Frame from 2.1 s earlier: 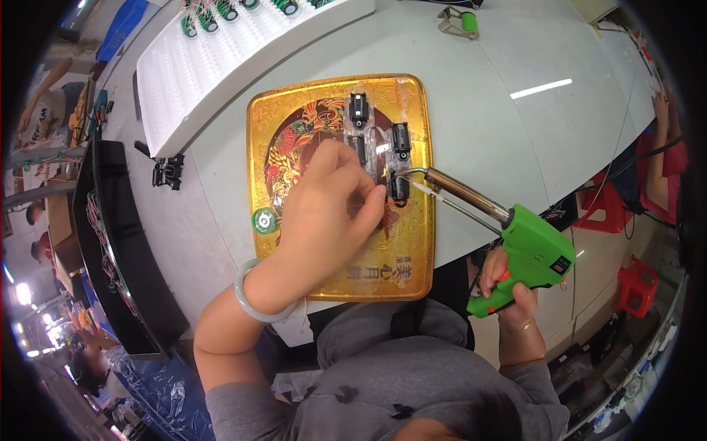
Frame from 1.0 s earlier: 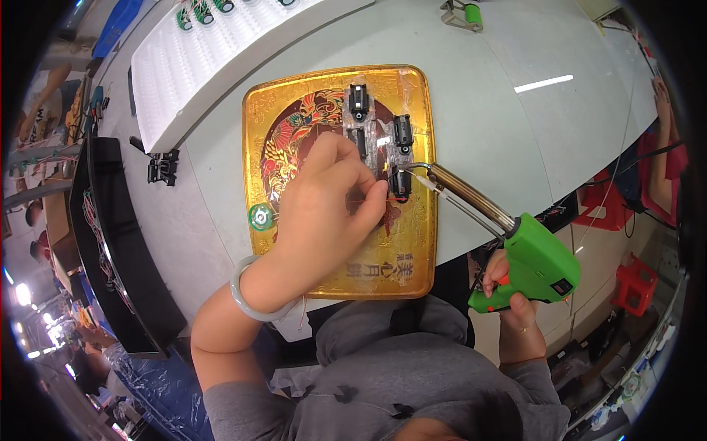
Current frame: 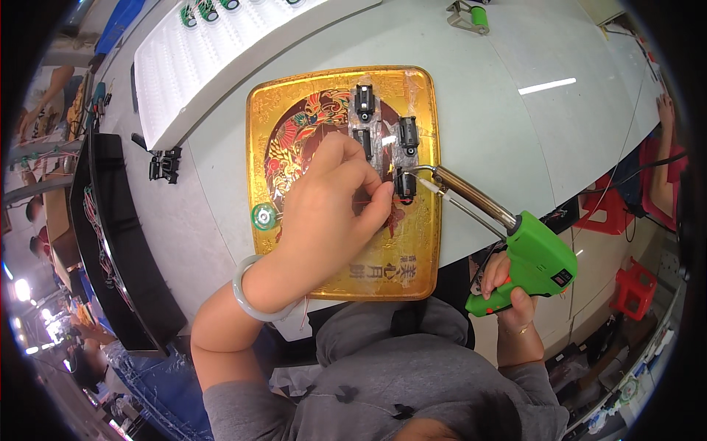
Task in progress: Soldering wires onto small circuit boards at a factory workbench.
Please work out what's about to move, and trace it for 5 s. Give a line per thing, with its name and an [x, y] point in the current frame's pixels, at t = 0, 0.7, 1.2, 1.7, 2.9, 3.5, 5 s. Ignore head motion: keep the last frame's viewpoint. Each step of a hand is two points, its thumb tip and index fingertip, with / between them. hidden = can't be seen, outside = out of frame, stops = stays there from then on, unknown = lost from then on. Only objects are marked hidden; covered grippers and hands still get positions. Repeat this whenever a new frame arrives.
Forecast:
green soldering gun: [537, 254] [544, 248] [543, 247] [543, 246] [541, 203] [538, 194] [507, 301]
gold tin lid with taped-on black holders: [344, 183] [344, 183] [344, 183] [344, 183] [344, 183] [344, 183] [332, 194]
round green circuit board with wires: [264, 217] [264, 217] [262, 218] [263, 215] [262, 218] [263, 215] [243, 208]
right hand: [520, 294]/[497, 282] [535, 294]/[500, 266] [534, 293]/[503, 280] [534, 291]/[503, 280] [530, 260]/[487, 204] [523, 251]/[484, 194] [471, 352]/[459, 299]

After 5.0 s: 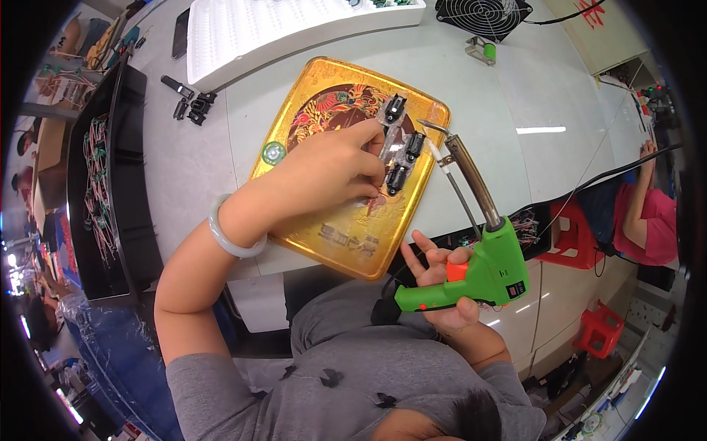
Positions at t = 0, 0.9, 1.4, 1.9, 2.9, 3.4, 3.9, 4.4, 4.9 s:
green soldering gun: [495, 262] [491, 240] [496, 275] [512, 272] [507, 267] [506, 267] [505, 272] [501, 281] [523, 271]
left hand: [368, 199]/[369, 188] [357, 203]/[359, 200] [366, 225]/[367, 221] [372, 219]/[368, 217] unknown
right hand: [463, 311]/[453, 260] [470, 297]/[447, 254] [475, 322]/[453, 279] [506, 319]/[472, 284] [503, 306]/[472, 293] [503, 307]/[473, 295] [497, 313]/[471, 297] [483, 318]/[465, 298] [525, 318]/[482, 279]

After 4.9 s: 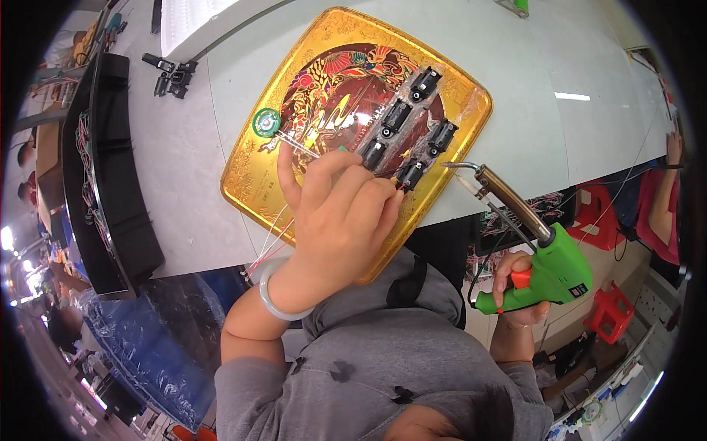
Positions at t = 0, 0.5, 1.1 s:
green soldering gun: [558, 262] [565, 242] [565, 102]
gold tin lid with taped-on black holders: [355, 141] [355, 141] [336, 146]
round green circuit board with wires: [266, 122] [259, 121] [251, 118]
right hand: [554, 318]/[513, 266] [566, 296]/[525, 246] [577, 153]/[521, 90]

